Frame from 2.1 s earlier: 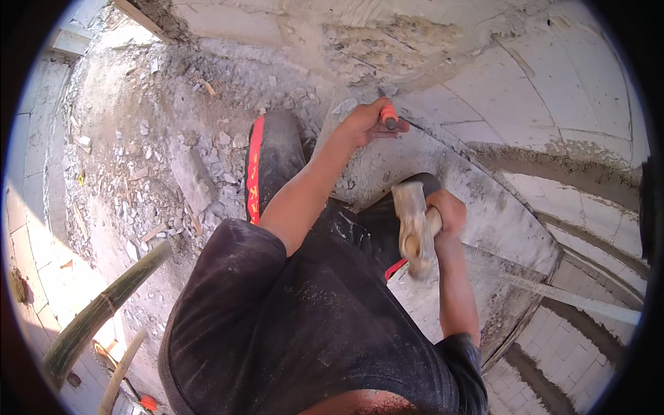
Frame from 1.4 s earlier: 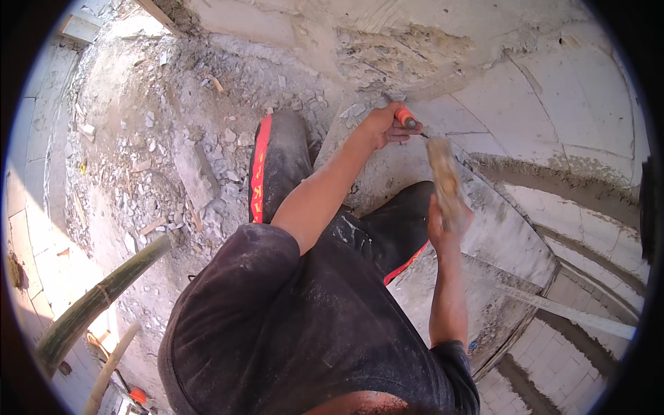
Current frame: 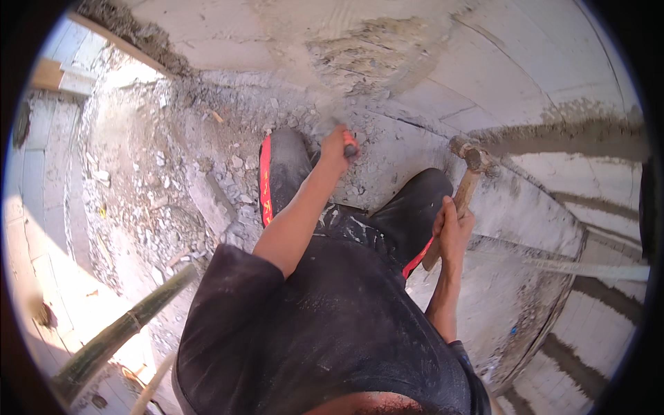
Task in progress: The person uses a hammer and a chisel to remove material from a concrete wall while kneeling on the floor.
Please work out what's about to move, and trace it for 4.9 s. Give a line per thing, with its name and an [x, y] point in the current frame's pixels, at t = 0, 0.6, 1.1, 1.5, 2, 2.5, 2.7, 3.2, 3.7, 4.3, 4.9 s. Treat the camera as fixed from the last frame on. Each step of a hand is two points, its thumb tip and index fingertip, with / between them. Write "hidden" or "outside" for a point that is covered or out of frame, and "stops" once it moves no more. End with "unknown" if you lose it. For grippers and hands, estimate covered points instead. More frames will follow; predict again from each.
steel chisel with orange grip: [347, 142] [314, 136] [368, 112] [377, 105] [377, 102] [376, 105] [377, 106] [374, 112] [377, 111] [375, 105] [351, 138]
ball-peen hammer with wooden handle: [462, 194] [448, 238] [452, 221] [490, 219] [402, 178] [416, 169] [456, 188] [439, 182] [437, 180] [458, 190] [447, 201]
left hand: [348, 123]/[350, 129] [322, 117]/[322, 123] [370, 105]/[371, 112] [380, 97]/[384, 105] [373, 93]/[381, 101] [379, 98]/[385, 102] [377, 99]/[383, 105] [375, 102]/[381, 109] [377, 102]/[387, 112] [376, 96]/[384, 105] [351, 128]/[354, 132]
right hand: [447, 196]/[444, 214] [436, 235]/[430, 251] [446, 218]/[434, 230] [490, 221]/[473, 213] [400, 176]/[393, 189] [427, 170]/[412, 180] [448, 181]/[432, 189] [434, 179]/[420, 190] [437, 174]/[421, 184] [451, 182]/[433, 186] [449, 193]/[432, 203]

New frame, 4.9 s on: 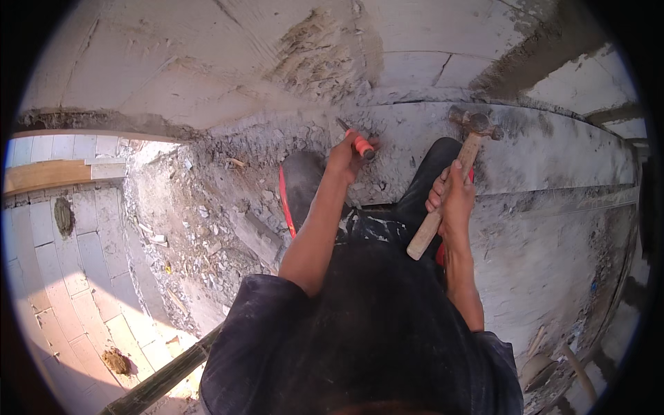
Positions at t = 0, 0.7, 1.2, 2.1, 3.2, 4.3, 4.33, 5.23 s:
steel chisel with orange grip: [356, 139] [354, 105] [353, 96] [356, 92] [351, 105] [337, 93] stops
ball-peen hammer with wooden handle: [460, 168] [471, 192] [468, 170] [478, 160] [436, 137] [403, 134] [416, 138] [448, 158]
left hand: [352, 130]/[357, 133] [343, 98]/[354, 99] [341, 90]/[353, 89] [342, 86]/[356, 83] [342, 98]/[358, 100] [326, 88]/[345, 83] stops
right hand: [457, 159]/[445, 176] [420, 199]/[422, 186] [410, 170]/[404, 175] [425, 150]/[415, 162] [424, 151]/[427, 175] [400, 161]/[409, 158] [403, 166]/[411, 163] [392, 156]/[400, 162]

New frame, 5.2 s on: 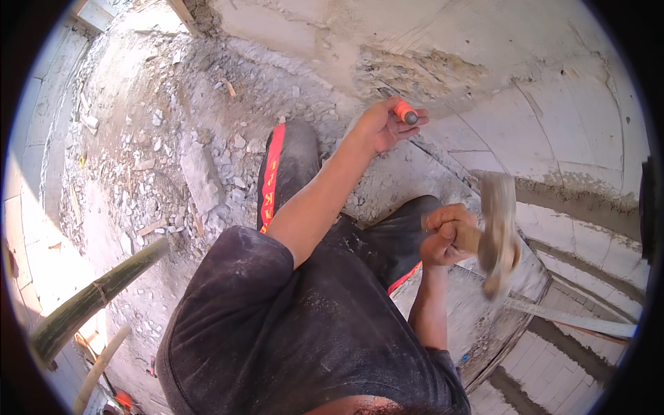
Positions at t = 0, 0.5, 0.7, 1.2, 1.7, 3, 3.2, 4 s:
steel chisel with orange grip: [400, 108] [391, 143] [404, 127] [404, 125] [402, 122] [383, 145] [393, 127] [384, 111]
ball-peen hammer with wooden handle: [477, 240] [457, 210] [460, 214] [461, 215] [455, 214] [442, 221] [440, 225] [417, 206]
left hand: [399, 97]/[413, 106] [391, 132]/[400, 141] [402, 116]/[411, 127] [405, 112]/[411, 118] [401, 109]/[411, 118] [383, 135]/[390, 145] [393, 116]/[400, 125] [382, 104]/[393, 111]
right hand: [443, 212]/[433, 213] [440, 215]/[434, 237] [446, 217]/[437, 238] [444, 221]/[436, 233] [434, 224]/[430, 233] [426, 229]/[419, 240] [427, 231]/[422, 238] [404, 224]/[416, 223]

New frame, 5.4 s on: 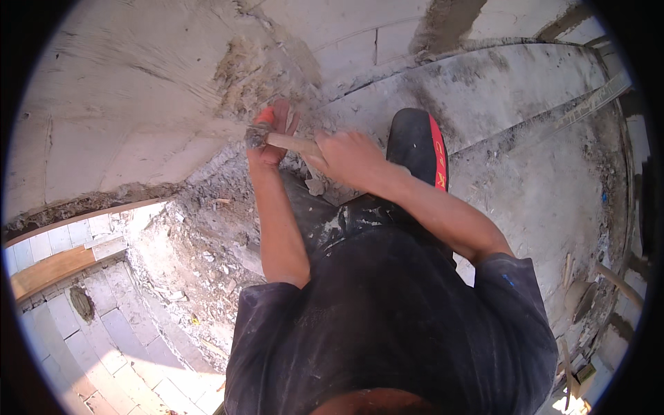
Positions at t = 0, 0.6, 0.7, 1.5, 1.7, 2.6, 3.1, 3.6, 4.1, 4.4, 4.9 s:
steel chisel with orange grip: [267, 116] [310, 180] [302, 177] [274, 207] [298, 188] [282, 136] [266, 106] [260, 101] [258, 95] [258, 89] [255, 89]
ball-peen hammer with wooden handle: [299, 146] [411, 152] [405, 150] [372, 151] [375, 158] [368, 162] [362, 156] [377, 188] [342, 144] [323, 126] [327, 128]
left hand: [259, 114]/[269, 107] [306, 170]/[308, 171] [296, 169]/[304, 169] [285, 190]/[279, 187] [307, 184]/[297, 174] [297, 145]/[293, 133] [289, 102]/[273, 99] [271, 87]/[262, 90] [270, 91]/[261, 87] [269, 84]/[259, 80] [264, 81]/[253, 77]
right hand: [309, 159]/[324, 144] [406, 166]/[415, 171] [401, 163]/[410, 170] [362, 138]/[361, 144] [366, 147]/[365, 152] [359, 154]/[362, 156] [349, 167]/[354, 164] [337, 198]/[338, 184] [322, 167]/[331, 175] [313, 146]/[329, 155] [318, 135]/[326, 156]

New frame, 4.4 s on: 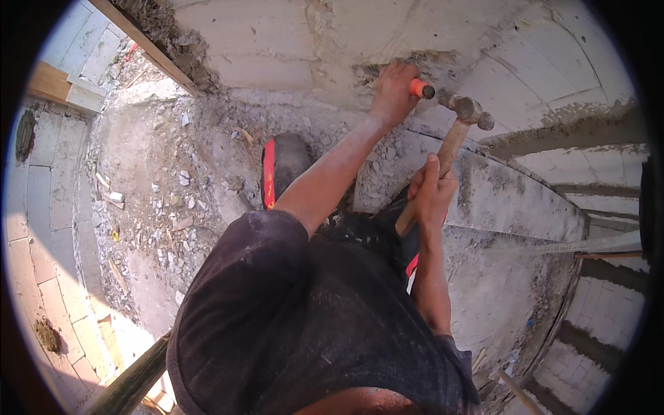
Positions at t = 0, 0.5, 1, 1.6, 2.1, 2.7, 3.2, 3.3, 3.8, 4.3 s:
steel chisel with orange grip: [406, 84] [402, 81] [402, 77] [395, 118] [399, 107] [388, 89] [390, 99] stops
ball-peen hammer with wooden handle: [444, 154] [451, 158] [480, 164] [461, 180] [470, 183] [427, 174] [464, 174] [496, 200] [505, 212] [506, 210]
left hand: [416, 89]/[416, 81] [413, 83]/[412, 74] [412, 83]/[411, 73] [401, 124]/[403, 116] [416, 112]/[408, 107] [402, 87]/[399, 85] [402, 103]/[402, 98] stops
right hand: [431, 161]/[426, 174] [442, 157]/[429, 173] [459, 163]/[447, 174] [446, 185]/[437, 197] [452, 193]/[439, 203] [407, 179]/[400, 186] [445, 171]/[431, 182] [478, 184]/[454, 187] [485, 193]/[465, 186] [488, 185]/[464, 183]

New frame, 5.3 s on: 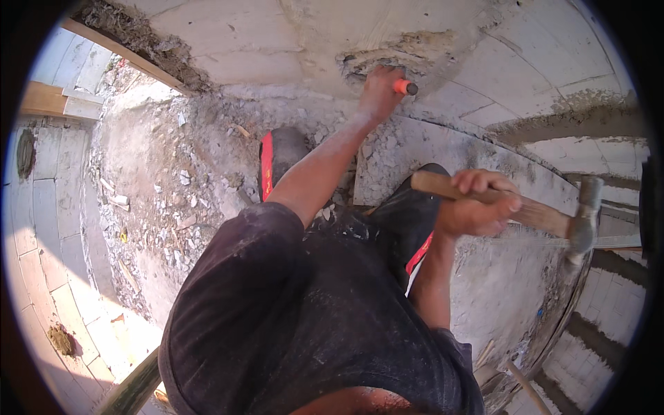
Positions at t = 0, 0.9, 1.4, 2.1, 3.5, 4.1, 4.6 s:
steel chisel with orange grip: [389, 83] [387, 83] [386, 83] [392, 81] [371, 101] [385, 89] [385, 81]
ball-peen hammer with wooden handle: [525, 212] [511, 184] [500, 170] [489, 182] [487, 174] [505, 187] [417, 143]
left hand: [402, 89]/[400, 81] [397, 90]/[399, 84] [395, 89]/[397, 82] [402, 86]/[401, 79] [386, 110]/[386, 104] [394, 91]/[396, 86] [397, 85]/[397, 77]
right hand: [516, 187]/[486, 176] [488, 168]/[467, 176] [495, 166]/[470, 174] [477, 170]/[453, 166] [479, 175]/[461, 185] [494, 188]/[469, 199] [431, 145]/[415, 156]

